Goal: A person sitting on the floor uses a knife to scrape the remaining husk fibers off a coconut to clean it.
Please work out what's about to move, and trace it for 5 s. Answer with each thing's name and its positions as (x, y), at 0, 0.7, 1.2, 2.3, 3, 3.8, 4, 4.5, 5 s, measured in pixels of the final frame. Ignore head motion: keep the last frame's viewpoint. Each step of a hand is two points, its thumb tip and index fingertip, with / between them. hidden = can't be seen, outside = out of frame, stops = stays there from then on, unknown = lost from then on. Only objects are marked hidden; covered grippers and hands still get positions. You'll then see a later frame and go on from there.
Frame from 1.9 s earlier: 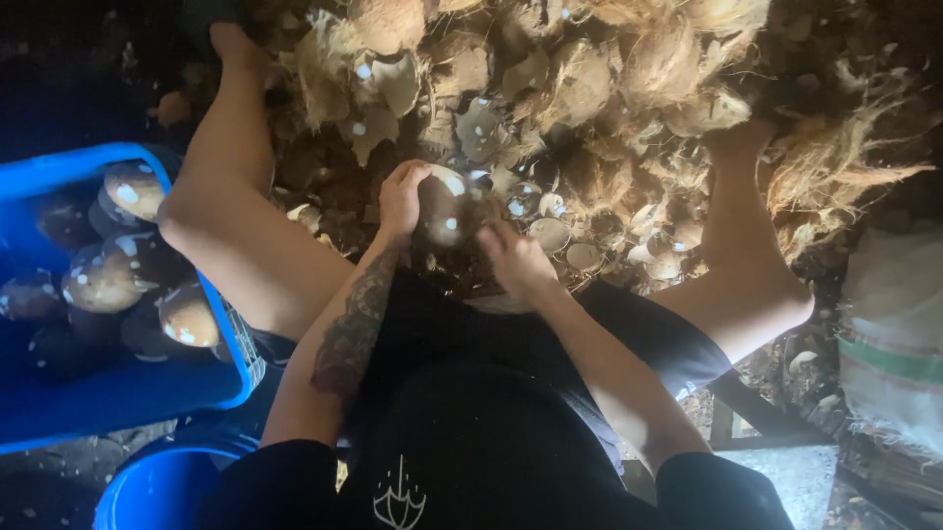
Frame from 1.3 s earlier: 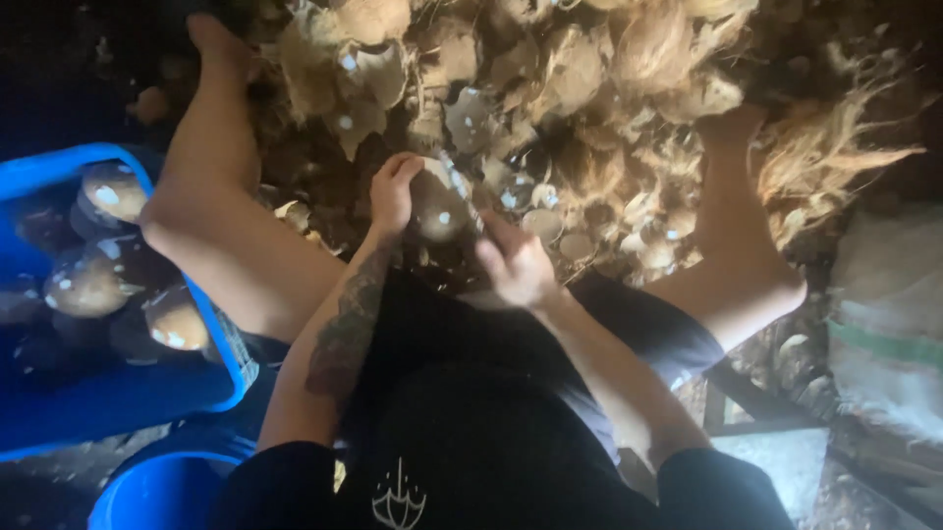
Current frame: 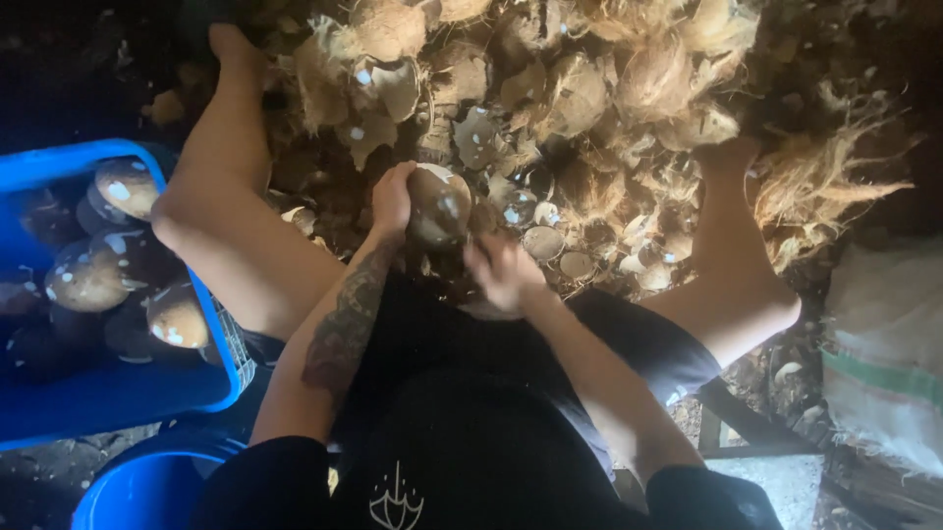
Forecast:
large steel knife: (473, 224) (459, 227) (476, 219) (462, 213) (475, 205) (510, 231) (512, 202) (473, 203) (469, 215)
left hand: (413, 163)/(413, 164) (412, 167)/(416, 166) (403, 168)/(416, 169) (415, 165)/(422, 163) (421, 167)/(426, 165) (438, 183)/(437, 180) (438, 177)/(437, 180) (426, 167)/(424, 174) (419, 165)/(417, 174)
right hand: (464, 261)/(473, 265) (466, 276)/(482, 267) (458, 242)/(469, 219) (470, 252)/(479, 259) (484, 210)/(478, 232) (499, 273)/(496, 266) (506, 266)/(506, 265) (482, 270)/(481, 246) (483, 273)/(481, 259)

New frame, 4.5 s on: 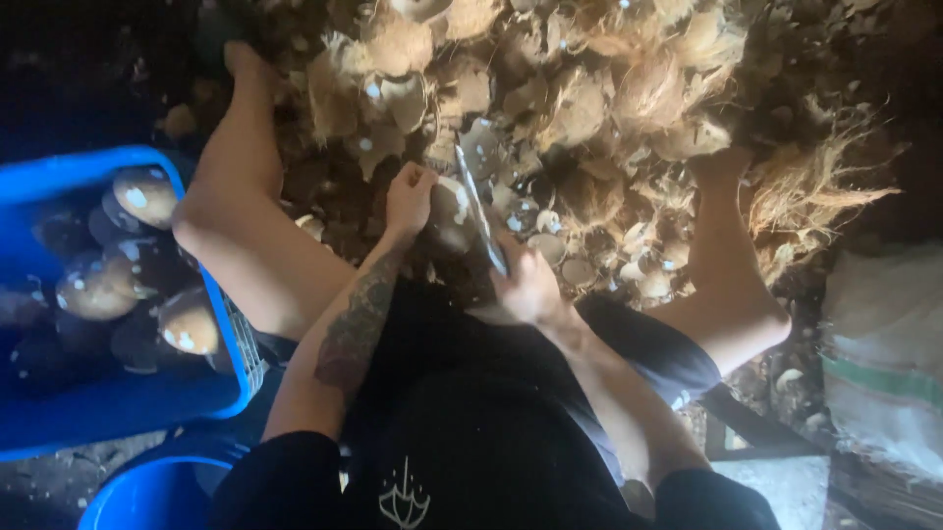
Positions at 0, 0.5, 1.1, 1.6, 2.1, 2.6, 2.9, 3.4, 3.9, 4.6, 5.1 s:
shelled brown coconut: (449, 215) (447, 213) (445, 216) (440, 223) (442, 219) (441, 217) (435, 216) (434, 216) (434, 213) (429, 215) (424, 216)
large steel knife: (479, 209) (475, 220) (470, 223) (486, 236) (492, 231) (479, 216) (476, 224) (488, 224) (472, 213) (483, 225) (472, 224)
left hand: (434, 175)/(432, 182) (427, 173)/(425, 182) (428, 179)/(427, 184) (430, 187)/(429, 186) (436, 190)/(435, 181) (437, 190)/(433, 178) (421, 178)/(424, 178) (420, 179)/(425, 178) (427, 180)/(431, 175) (419, 183)/(424, 177) (409, 189)/(424, 177)
right hand: (487, 274)/(487, 251) (489, 277)/(487, 262) (491, 272)/(485, 253) (503, 278)/(497, 256) (511, 271)/(501, 254) (499, 268)/(494, 249) (493, 270)/(487, 253) (502, 273)/(497, 249) (489, 272)/(483, 259) (499, 267)/(500, 265) (498, 268)/(490, 259)

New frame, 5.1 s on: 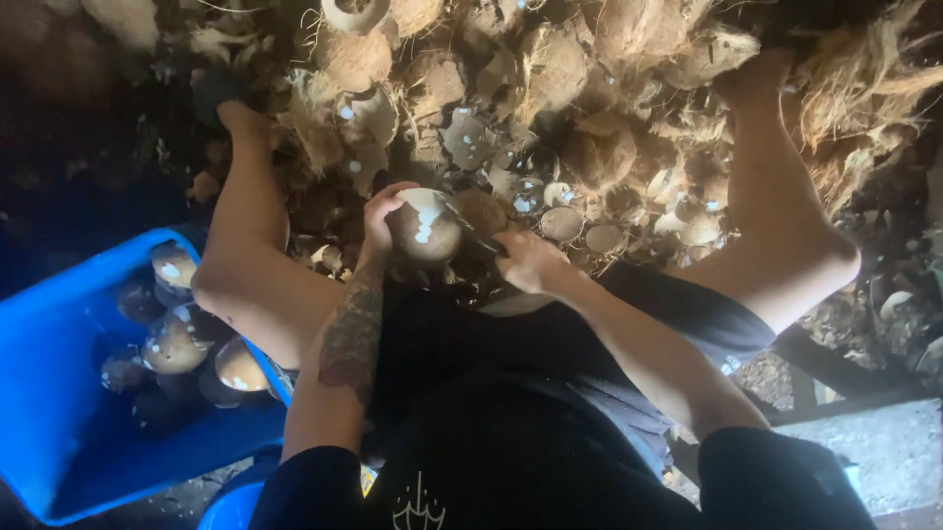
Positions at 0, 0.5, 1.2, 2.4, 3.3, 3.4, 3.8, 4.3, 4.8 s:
large steel knife: (469, 225) (481, 215) (434, 237) (446, 235) (470, 231) (451, 250) (463, 231) (453, 247) (468, 242)
left hand: (402, 204)/(417, 188) (402, 194)/(405, 187) (397, 175)/(408, 180) (408, 182)/(412, 191) (401, 180)/(410, 192) (408, 176)/(413, 191) (406, 176)/(408, 193) (402, 176)/(400, 197) (396, 174)/(397, 197)
right hand: (501, 264)/(496, 255) (505, 265)/(502, 251) (482, 292)/(473, 274) (480, 292)/(474, 263) (497, 280)/(496, 264) (477, 304)/(479, 275) (494, 282)/(485, 261) (489, 287)/(483, 279) (489, 278)/(486, 247)

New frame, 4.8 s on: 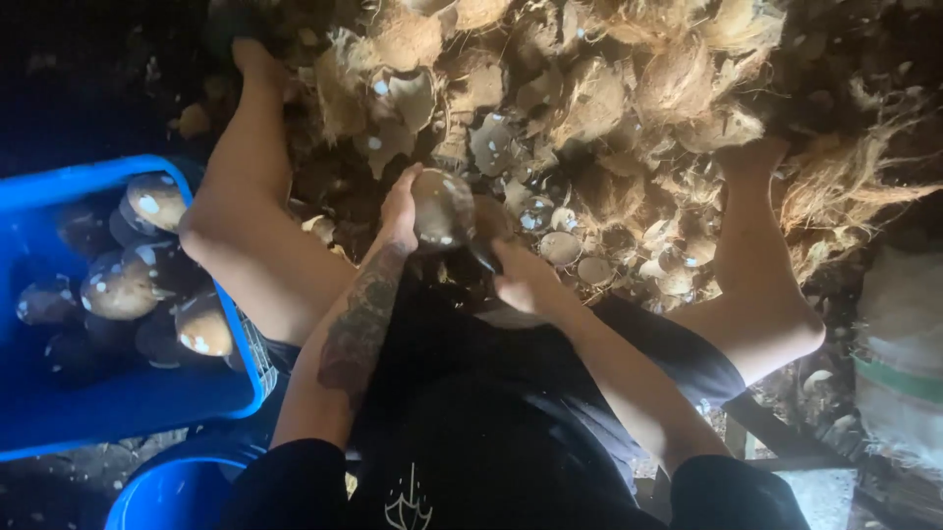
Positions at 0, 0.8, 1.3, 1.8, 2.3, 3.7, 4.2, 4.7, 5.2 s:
large steel knife: (477, 240) (479, 233) (498, 229) (504, 217) (479, 214) (485, 213) (470, 214) (483, 226) (488, 210)
left hand: (427, 155)/(414, 178) (448, 166)/(433, 178) (437, 164)/(428, 180) (436, 166)/(429, 177) (436, 167)/(427, 178) (434, 173)/(430, 175) (432, 171)/(428, 172) stops

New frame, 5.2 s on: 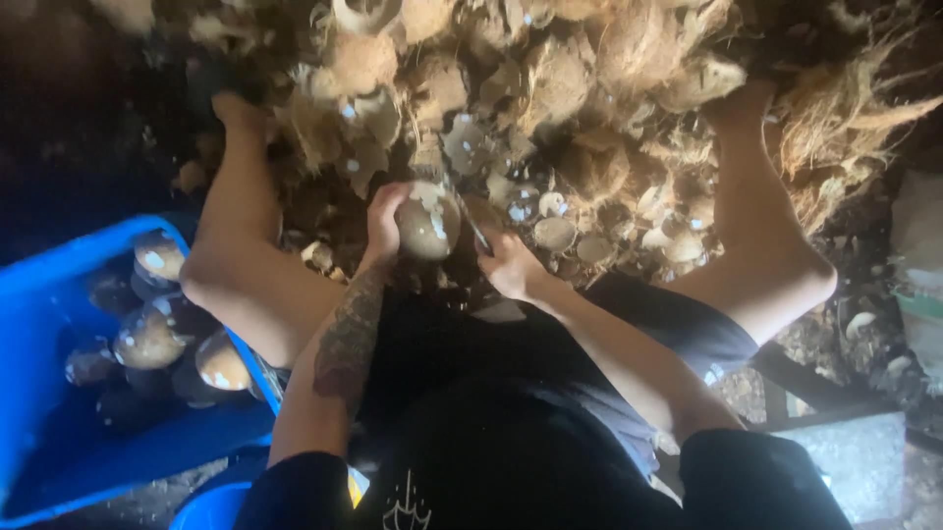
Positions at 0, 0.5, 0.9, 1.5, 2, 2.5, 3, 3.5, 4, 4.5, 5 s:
left hand: (407, 186)/(410, 187) (409, 184)/(411, 186) (407, 187)/(411, 189) (396, 185)/(404, 187) (395, 186)/(408, 187) (394, 186)/(407, 188) (395, 188)/(407, 188) (405, 191)/(399, 197) stops

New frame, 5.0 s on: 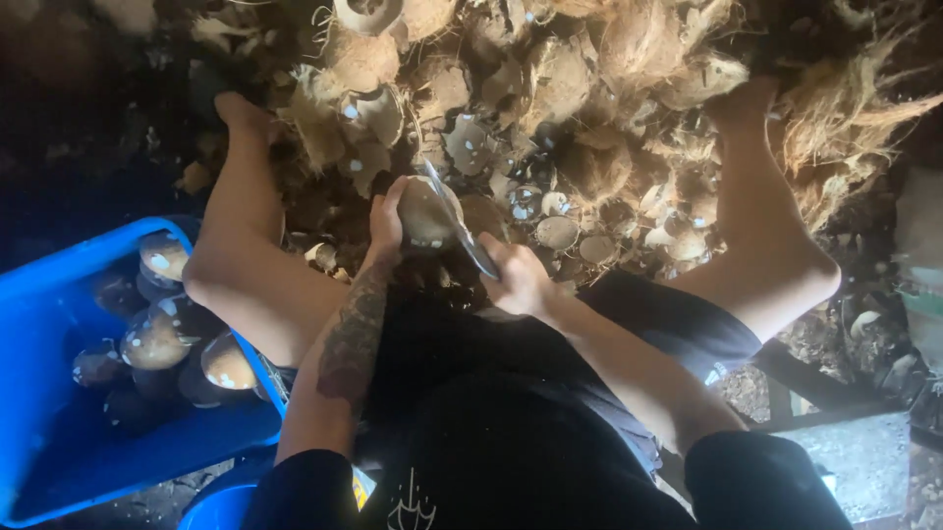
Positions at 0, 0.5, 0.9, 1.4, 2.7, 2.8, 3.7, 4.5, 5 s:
large steel knife: (460, 221) (458, 220) (462, 220) (463, 225) (476, 218) (485, 231) (474, 207) (455, 238) (449, 222)
left hand: (406, 175)/(401, 194) (411, 174)/(400, 183) (407, 180)/(402, 200) (407, 182)/(404, 195) (424, 183)/(411, 193) (421, 186)/(410, 196) (429, 193)/(425, 196) (421, 180)/(428, 188) (416, 173)/(418, 183)
right hand: (483, 272)/(475, 252) (483, 274)/(479, 245) (488, 275)/(480, 241) (483, 273)/(475, 254) (491, 267)/(483, 240) (494, 267)/(490, 266) (499, 274)/(494, 255) (494, 278)/(488, 254) (483, 274)/(478, 257)

